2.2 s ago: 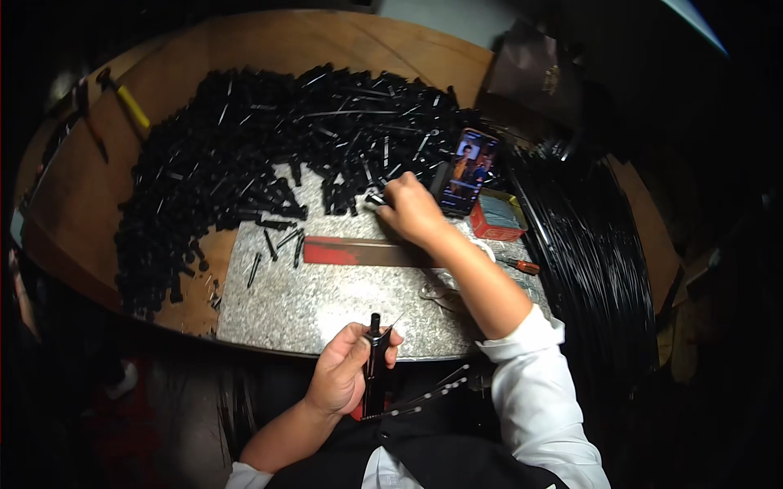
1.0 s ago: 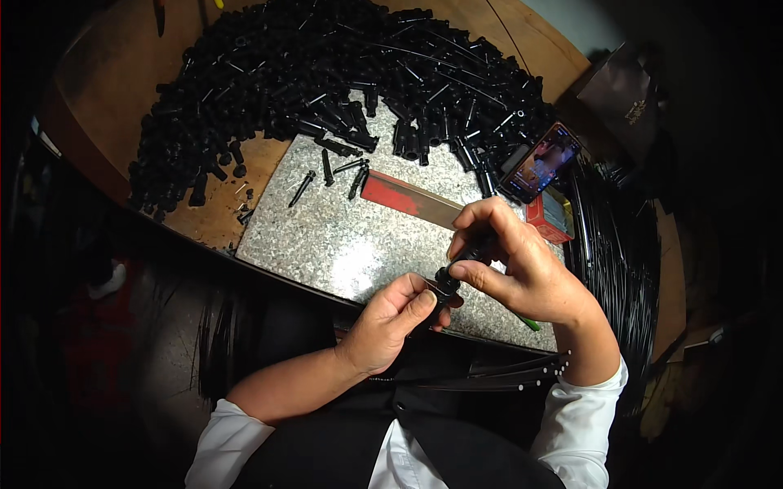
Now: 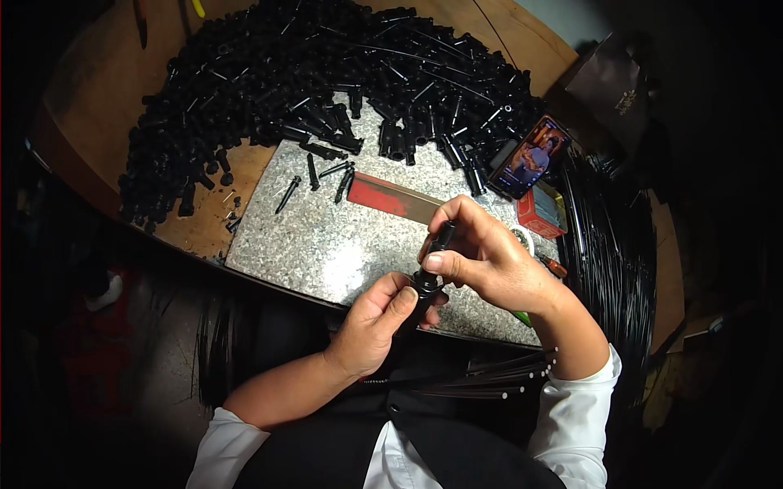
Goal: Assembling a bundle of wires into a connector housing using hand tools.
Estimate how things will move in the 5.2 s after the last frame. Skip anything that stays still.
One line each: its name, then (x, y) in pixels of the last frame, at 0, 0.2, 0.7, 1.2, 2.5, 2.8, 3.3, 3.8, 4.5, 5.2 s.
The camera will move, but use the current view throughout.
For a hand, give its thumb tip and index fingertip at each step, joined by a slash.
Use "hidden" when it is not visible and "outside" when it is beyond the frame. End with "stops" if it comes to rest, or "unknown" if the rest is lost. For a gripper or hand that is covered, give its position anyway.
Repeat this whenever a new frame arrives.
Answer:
black plastic tubular housing: (436, 254) (431, 253) (422, 256) (426, 256) (401, 249) (393, 246) (386, 246) (380, 250) (366, 257) (366, 262)
bundle of thin black wire ribs: (401, 336) (403, 333) (398, 338) (399, 336) (390, 338) (389, 335) (387, 326) (385, 336) (373, 334) (376, 327)
left hand: (411, 287)/(429, 290) (406, 289)/(432, 291) (397, 286)/(426, 281) (400, 286)/(428, 283) (381, 279)/(410, 274) (376, 274)/(401, 265) (374, 276)/(404, 270) (369, 282)/(398, 270) (369, 286)/(394, 270) (358, 290)/(398, 278)
right hand: (428, 263)/(434, 235) (423, 265)/(433, 233) (416, 313)/(417, 266) (421, 304)/(424, 279) (402, 300)/(418, 259) (395, 290)/(412, 292) (391, 291)/(390, 308) (395, 294)/(388, 311) (395, 299)/(391, 323) (394, 311)/(387, 331)

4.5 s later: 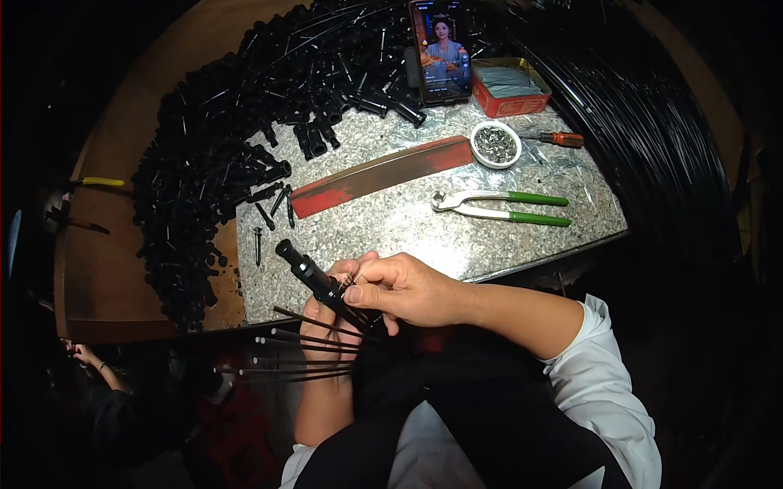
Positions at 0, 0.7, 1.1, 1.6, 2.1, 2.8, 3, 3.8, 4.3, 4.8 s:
black plastic tubular housing: (307, 270) (304, 277) (308, 268) (303, 267) (286, 239) (280, 249) (279, 249) (260, 282) (256, 291) (264, 286)
bundle of thin black wire ribs: (350, 331) (346, 325) (344, 322) (342, 310) (294, 289) (271, 285) (270, 286) (261, 316) (259, 322) (252, 317)
left hand: (325, 291)/(348, 262) (313, 302)/(350, 269) (314, 300)/(355, 253) (329, 292)/(353, 252) (265, 294)/(284, 263) (295, 288)/(281, 269) (301, 292)/(284, 272) (289, 304)/(273, 291) (285, 315)/(271, 293) (286, 318)/(273, 284)
right hand: (348, 293)/(368, 312) (349, 305)/(366, 321) (358, 304)/(363, 309) (356, 303)/(366, 306) (331, 287)/(350, 285) (322, 294)/(346, 291) (322, 295)/(346, 293) (315, 322)/(332, 308) (312, 325)/(328, 317) (311, 320)/(330, 316)

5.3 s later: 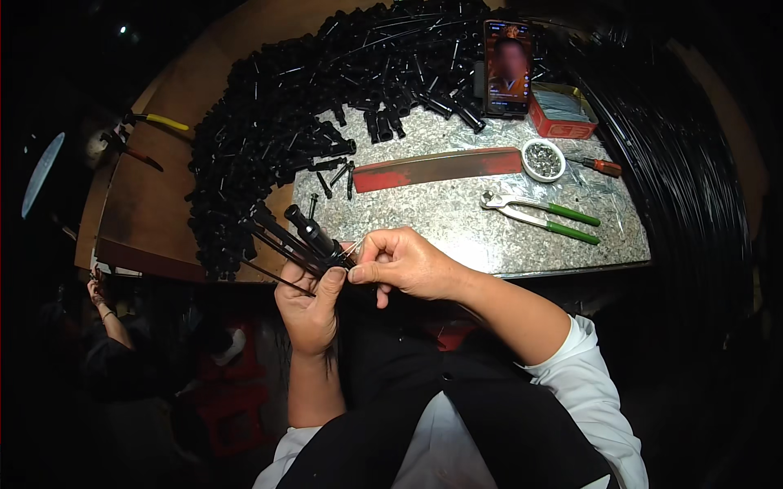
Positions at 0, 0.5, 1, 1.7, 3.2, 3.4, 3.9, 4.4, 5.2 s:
black plastic tubular housing: (312, 232) (290, 257) (282, 265) (293, 270) (319, 282) (325, 288) (336, 285) (347, 284) (343, 272)
bundle of thin black wire ribs: (300, 260) (291, 279) (280, 282) (288, 286) (303, 286) (305, 285) (318, 288) (329, 289) (325, 275)
green-handled pincers: (540, 213) (540, 213) (540, 213) (540, 213) (475, 233) (454, 252) (433, 260) (441, 331) (437, 283)
left hand: (339, 267)/(324, 238) (335, 269)/(303, 245) (325, 277)/(309, 259) (334, 274)/(317, 261) (371, 284)/(348, 283) (383, 318)/(347, 265) (379, 319)/(356, 258) (388, 333)/(387, 282) (386, 318)/(380, 276)
right hand: (352, 271)/(368, 273) (335, 276)/(353, 278) (334, 284)/(345, 283) (341, 284)/(344, 266) (487, 268)/(512, 252) (478, 262)/(494, 247) (468, 259)/(466, 242) (462, 360)/(462, 340) (469, 307)/(465, 269)

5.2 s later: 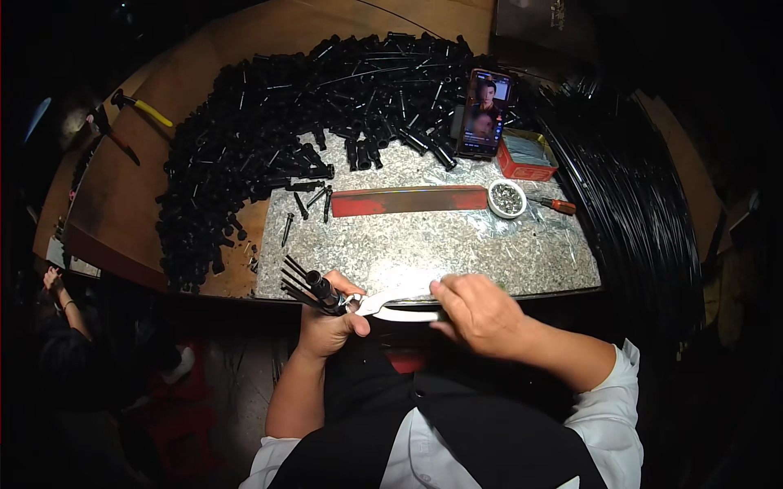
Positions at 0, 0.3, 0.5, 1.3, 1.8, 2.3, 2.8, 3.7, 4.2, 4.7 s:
black plastic tubular housing: (324, 290) (339, 287) (333, 278) (342, 278) (348, 278) (361, 282) (339, 275) (357, 277) (362, 291) (345, 287)
bundle of thin black wire ribs: (306, 292) (323, 290) (317, 283) (325, 280) (331, 279) (347, 280) (323, 275) (336, 269) (342, 287) (325, 285)
green-handled pincers: (414, 303) (420, 337) (411, 321) (418, 309) (433, 300) (435, 304) (431, 305) (380, 303) (374, 339) (369, 321)
left hand: (368, 334)/(357, 296) (370, 339)/(372, 295) (375, 328)/(369, 293) (378, 326)/(368, 292) (389, 332)/(367, 278) (407, 323)/(366, 289) (379, 311)/(348, 280) (398, 312)/(391, 300) (397, 313)/(379, 307) (382, 304)/(371, 302)
right hand: (440, 326)/(439, 291) (440, 360)/(443, 363) (436, 349)/(435, 319) (438, 334)/(452, 320) (470, 304)/(475, 282) (481, 296)/(484, 290) (459, 318)/(463, 299) (403, 299)/(405, 292) (402, 311)/(406, 305) (398, 314)/(403, 301)

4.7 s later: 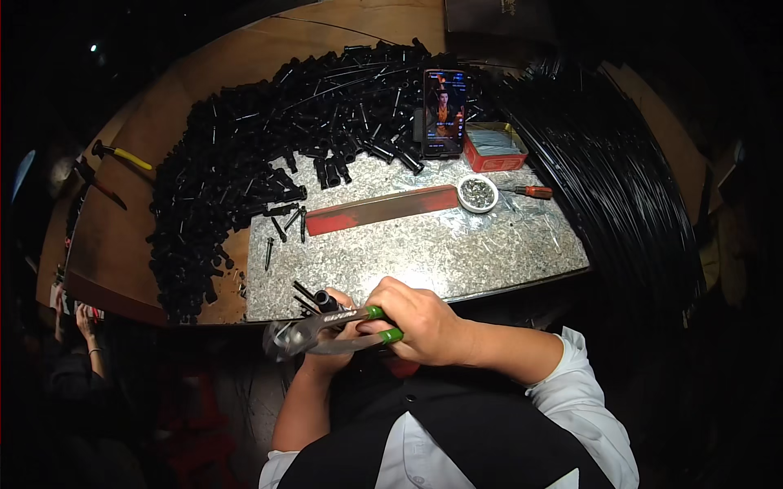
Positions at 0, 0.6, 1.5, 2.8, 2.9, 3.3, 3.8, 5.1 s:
black plastic tubular housing: (327, 302) (310, 309) (319, 303) (330, 327) (334, 332) (343, 334) (334, 327) (359, 309)
bundle of thin black wire ribs: (307, 302) (288, 310) (302, 304) (311, 331) (314, 339) (325, 340) (315, 331) (346, 309)
green-handled pincers: (341, 331) (422, 272) (405, 290) (412, 325) (418, 332) (434, 352) (427, 348) (430, 318)
left hand: (364, 314)/(353, 313) (350, 312)/(326, 315) (369, 330)/(333, 313) (363, 357)/(344, 318) (363, 365)/(353, 319) (375, 363)/(371, 322) (361, 360)/(361, 316) (389, 349)/(379, 305)
right hand: (375, 322)/(377, 309) (452, 278)/(470, 271) (442, 270)/(454, 270) (454, 340)/(453, 305) (454, 349)/(456, 316) (466, 383)/(461, 376) (453, 353)/(462, 366) (472, 331)/(439, 307)

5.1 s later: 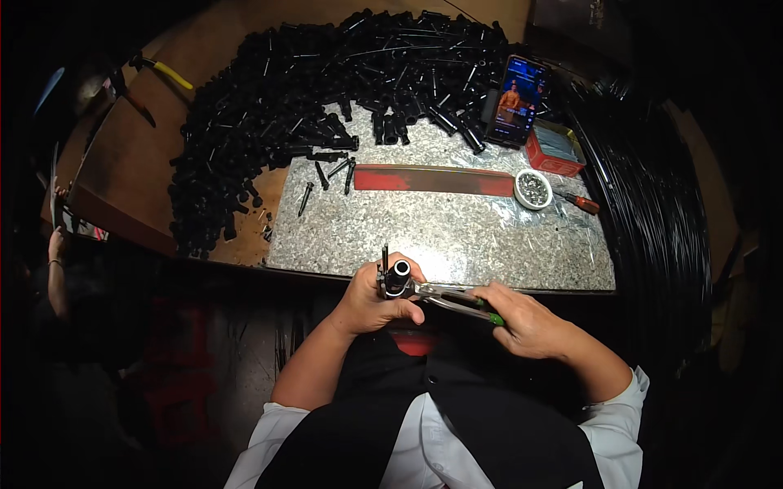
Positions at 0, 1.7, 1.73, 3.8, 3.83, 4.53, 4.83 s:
black plastic tubular housing: (398, 278) (366, 269) (366, 268) (398, 282) (398, 282) (390, 286) (381, 284)
bundle of thin black wire ribs: (383, 275) (348, 264) (348, 263) (383, 276) (383, 276) (380, 277) (363, 276)
green-handled pincers: (462, 302) (515, 179) (516, 180) (438, 281) (438, 281) (432, 288) (424, 268)
left hand: (423, 327)/(418, 278) (413, 300)/(394, 255) (412, 299)/(392, 254) (436, 320)/(418, 261) (435, 321)/(417, 259) (431, 327)/(418, 263) (417, 324)/(406, 260)
right hand: (500, 325)/(475, 293) (542, 191)/(541, 190) (542, 193)/(539, 194) (419, 296)/(417, 287) (418, 297)/(416, 287) (418, 297)/(414, 280) (403, 296)/(409, 288)

